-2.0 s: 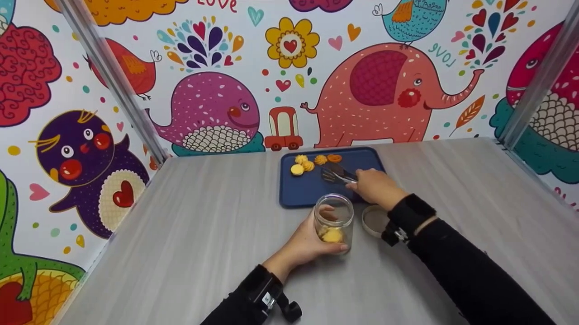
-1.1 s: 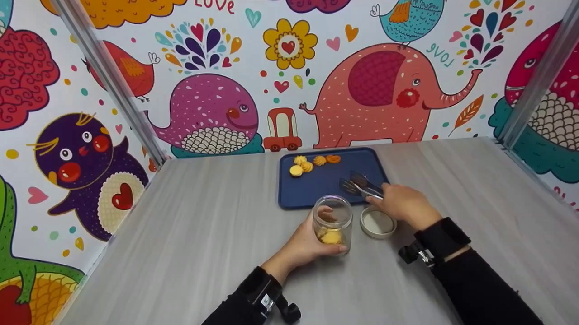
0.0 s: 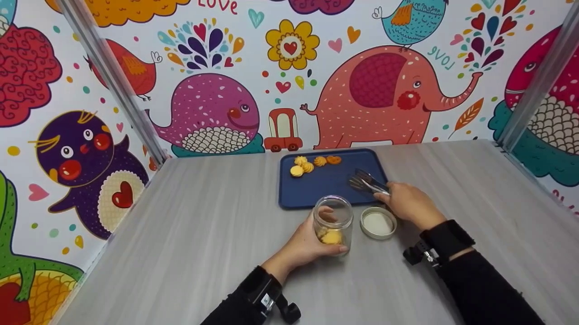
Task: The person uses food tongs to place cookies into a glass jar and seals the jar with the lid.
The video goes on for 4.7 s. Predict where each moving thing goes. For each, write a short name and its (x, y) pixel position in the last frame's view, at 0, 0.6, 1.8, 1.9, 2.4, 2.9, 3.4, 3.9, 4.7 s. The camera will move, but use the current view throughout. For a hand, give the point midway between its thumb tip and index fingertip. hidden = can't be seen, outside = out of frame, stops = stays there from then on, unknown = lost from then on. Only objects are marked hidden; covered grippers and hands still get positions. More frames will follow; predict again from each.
metal food tongs: (372, 185) (374, 179) (360, 188) (359, 191) (361, 199) (360, 201) (360, 201) (365, 184) (364, 163)
golden swirl cookie: (359, 181) (359, 171) (332, 187) (331, 191) (336, 203) (335, 205) (332, 223) (326, 233) (326, 233)
right hand: (380, 200) (380, 191) (376, 206) (376, 207) (375, 214) (374, 216) (373, 217) (375, 199) (371, 171)

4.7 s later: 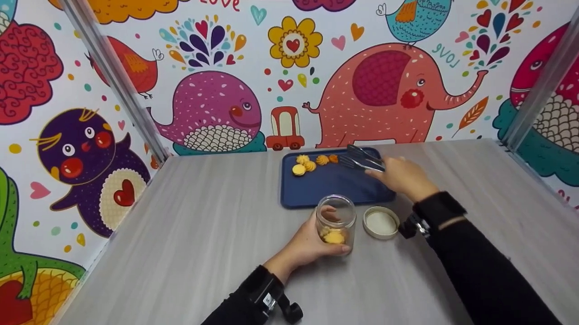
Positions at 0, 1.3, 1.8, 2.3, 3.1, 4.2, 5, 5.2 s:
metal food tongs: (367, 162) (356, 160) (365, 170) (377, 183) (383, 184) (377, 163) (366, 190) (365, 197)
orange-brown round cookie: (336, 159) (342, 156) (354, 166) (365, 178) (370, 180) (353, 158) (335, 190) (337, 198)
right hand: (374, 170) (364, 168) (374, 183) (387, 196) (394, 200) (389, 186) (378, 208) (380, 215)

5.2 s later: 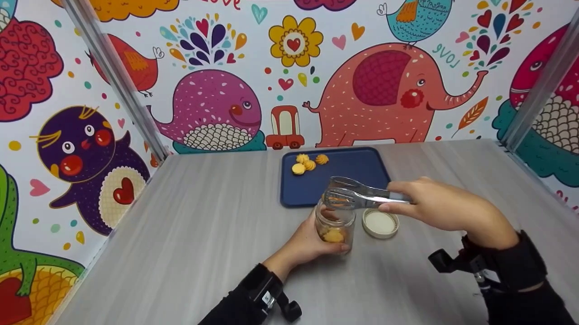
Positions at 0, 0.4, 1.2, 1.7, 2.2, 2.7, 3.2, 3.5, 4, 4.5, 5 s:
metal food tongs: (365, 196) (365, 202) (365, 202) (365, 199) (373, 177) (376, 171) (353, 167) (342, 158) (335, 159) stops
orange-brown round cookie: (337, 197) (338, 206) (338, 207) (337, 235) stops
right hand: (379, 214) (379, 219) (380, 220) (380, 215) (383, 193) (385, 185) (362, 177) (351, 173) (341, 173) (339, 172) (344, 171)

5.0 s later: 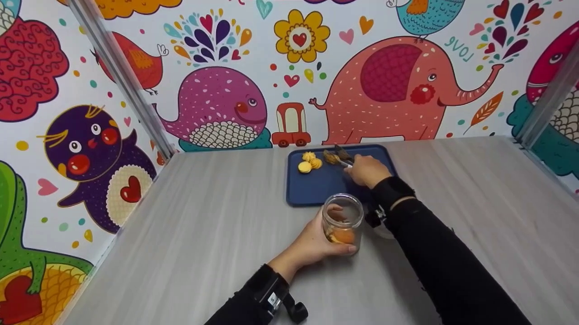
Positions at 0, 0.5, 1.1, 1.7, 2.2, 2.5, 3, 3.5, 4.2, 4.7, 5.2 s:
metal food tongs: (343, 159) (356, 169) (382, 183) (387, 182) (386, 174) (382, 168) (377, 167) (376, 190) (376, 201) stops
golden swirl cookie: (332, 158) (346, 167) (369, 180) (372, 177) (367, 167) (364, 161) (351, 161) (346, 189) (348, 199) (347, 199) (342, 216)
right hand: (352, 169) (366, 178) (393, 190) (398, 191) (394, 185) (391, 183) (387, 183) (389, 204) (390, 217) stops

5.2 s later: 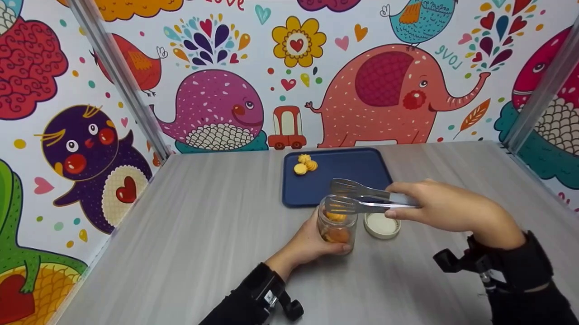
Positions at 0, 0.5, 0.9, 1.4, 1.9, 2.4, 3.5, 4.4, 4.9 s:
metal food tongs: (367, 200) (370, 193) (374, 178) (349, 172) (324, 170) (318, 168) (319, 168) (338, 176) (368, 167)
yellow round cookie: (300, 169) (300, 169) (300, 169) (300, 169) (300, 169) (300, 169) (305, 165) (313, 172) (334, 156)
right hand: (382, 212) (384, 207) (385, 192) (358, 183) (334, 182) (327, 179) (329, 180) (345, 186) (374, 183)

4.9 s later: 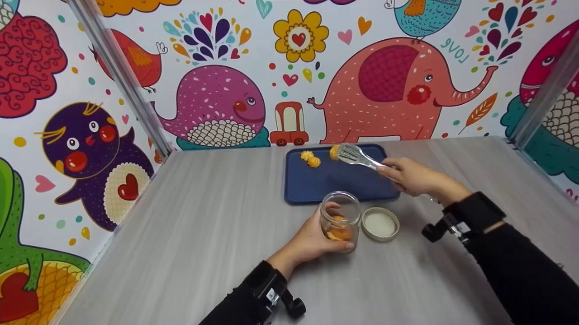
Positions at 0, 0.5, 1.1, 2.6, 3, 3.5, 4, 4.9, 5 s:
metal food tongs: (372, 163) (389, 172) (397, 186) (388, 200) (389, 199) (389, 190) (393, 167) (343, 163) (338, 162)
yellow round cookie: (337, 153) (348, 156) (345, 176) (341, 199) (339, 225) stops
right hand: (378, 180) (397, 191) (413, 206) (403, 218) (404, 217) (402, 209) (400, 186) (353, 171) (347, 169)

